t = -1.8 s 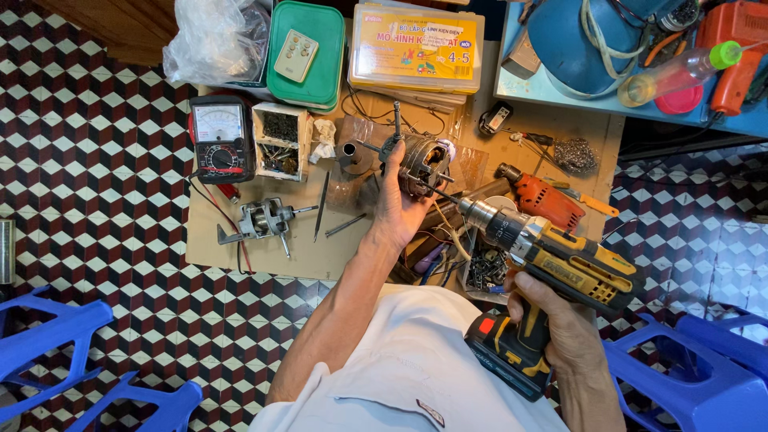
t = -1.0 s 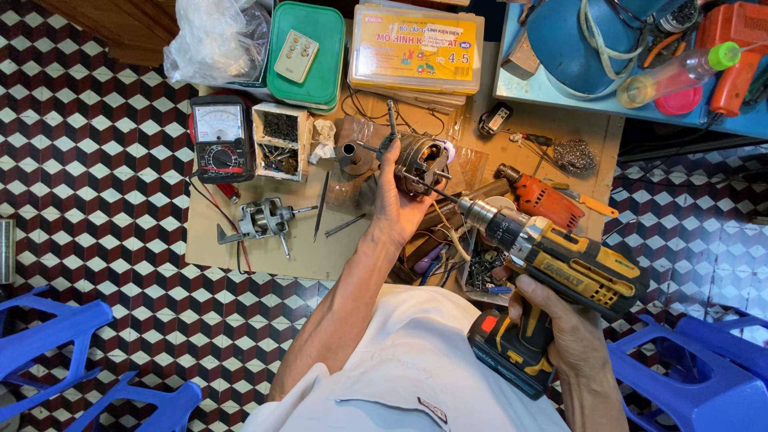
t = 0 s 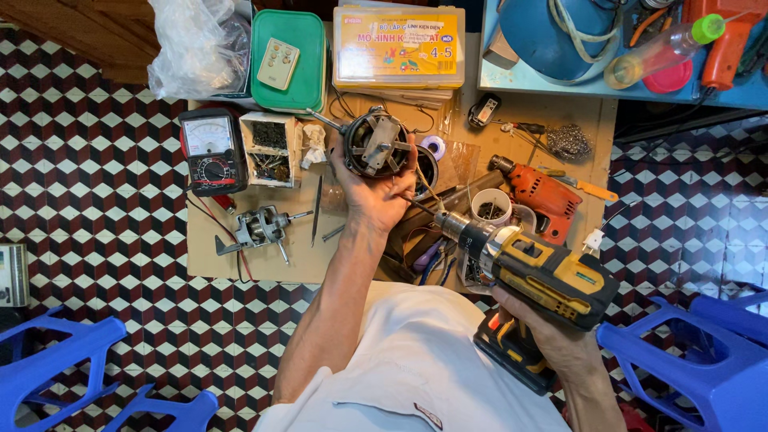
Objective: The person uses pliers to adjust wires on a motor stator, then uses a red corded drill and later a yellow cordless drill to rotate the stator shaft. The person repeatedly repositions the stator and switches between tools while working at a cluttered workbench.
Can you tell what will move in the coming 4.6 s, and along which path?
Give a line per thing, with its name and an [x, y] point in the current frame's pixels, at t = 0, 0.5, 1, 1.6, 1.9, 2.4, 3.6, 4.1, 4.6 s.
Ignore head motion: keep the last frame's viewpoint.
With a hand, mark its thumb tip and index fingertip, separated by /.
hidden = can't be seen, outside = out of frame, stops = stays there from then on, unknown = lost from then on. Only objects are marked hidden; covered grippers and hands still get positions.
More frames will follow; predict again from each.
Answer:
metal fan motor with shaft: [374, 144] [371, 146] [374, 149] [377, 154] [377, 157] [358, 161] [329, 178] [326, 179] [330, 184]
yellow and black cordless drill: [536, 274] [556, 264] [537, 247] [539, 230] [530, 235] [516, 236] [447, 260] stops
left hand: [333, 135]/[391, 126] [331, 140]/[385, 127] [335, 142]/[380, 126] [340, 144]/[381, 128] [338, 146]/[378, 133] [317, 153]/[351, 137] [293, 167]/[328, 164] [287, 169]/[326, 164] [294, 173]/[329, 172]
right hand: [503, 297]/[509, 277] [506, 280]/[509, 264] [496, 268]/[497, 245] [496, 250]/[498, 238] [488, 259]/[490, 245] [478, 260]/[480, 244] [410, 279]/[420, 266] stops

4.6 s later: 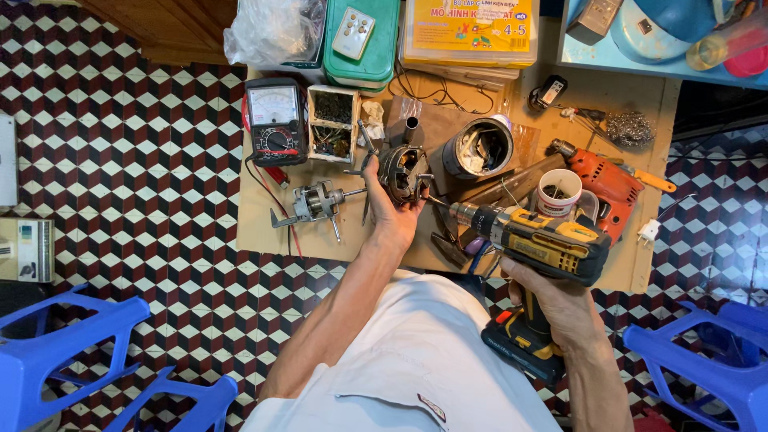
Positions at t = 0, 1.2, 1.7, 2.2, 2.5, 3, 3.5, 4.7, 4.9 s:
metal fan motor with shaft: [402, 173] [393, 182] [394, 181] [389, 179] [389, 181] [389, 199] [392, 195] [442, 135] [440, 134]
yellow and black cordless drill: [541, 246] [540, 247] [544, 250] [545, 254] [497, 250] [435, 220] [434, 205] stops
left hand: [371, 159]/[397, 162] [361, 169]/[392, 168] [362, 170]/[394, 169] [358, 169]/[388, 169] [359, 169]/[390, 167] [357, 189]/[383, 184] [360, 187]/[390, 181] [419, 115]/[437, 124] [414, 114]/[441, 123]
right hand: [505, 265]/[508, 258] [501, 267]/[503, 258] [503, 269]/[505, 260] [512, 277]/[510, 268] [476, 272]/[476, 264] [428, 243]/[434, 240] [422, 215]/[424, 203] [472, 120]/[472, 118] [475, 117]/[469, 121]

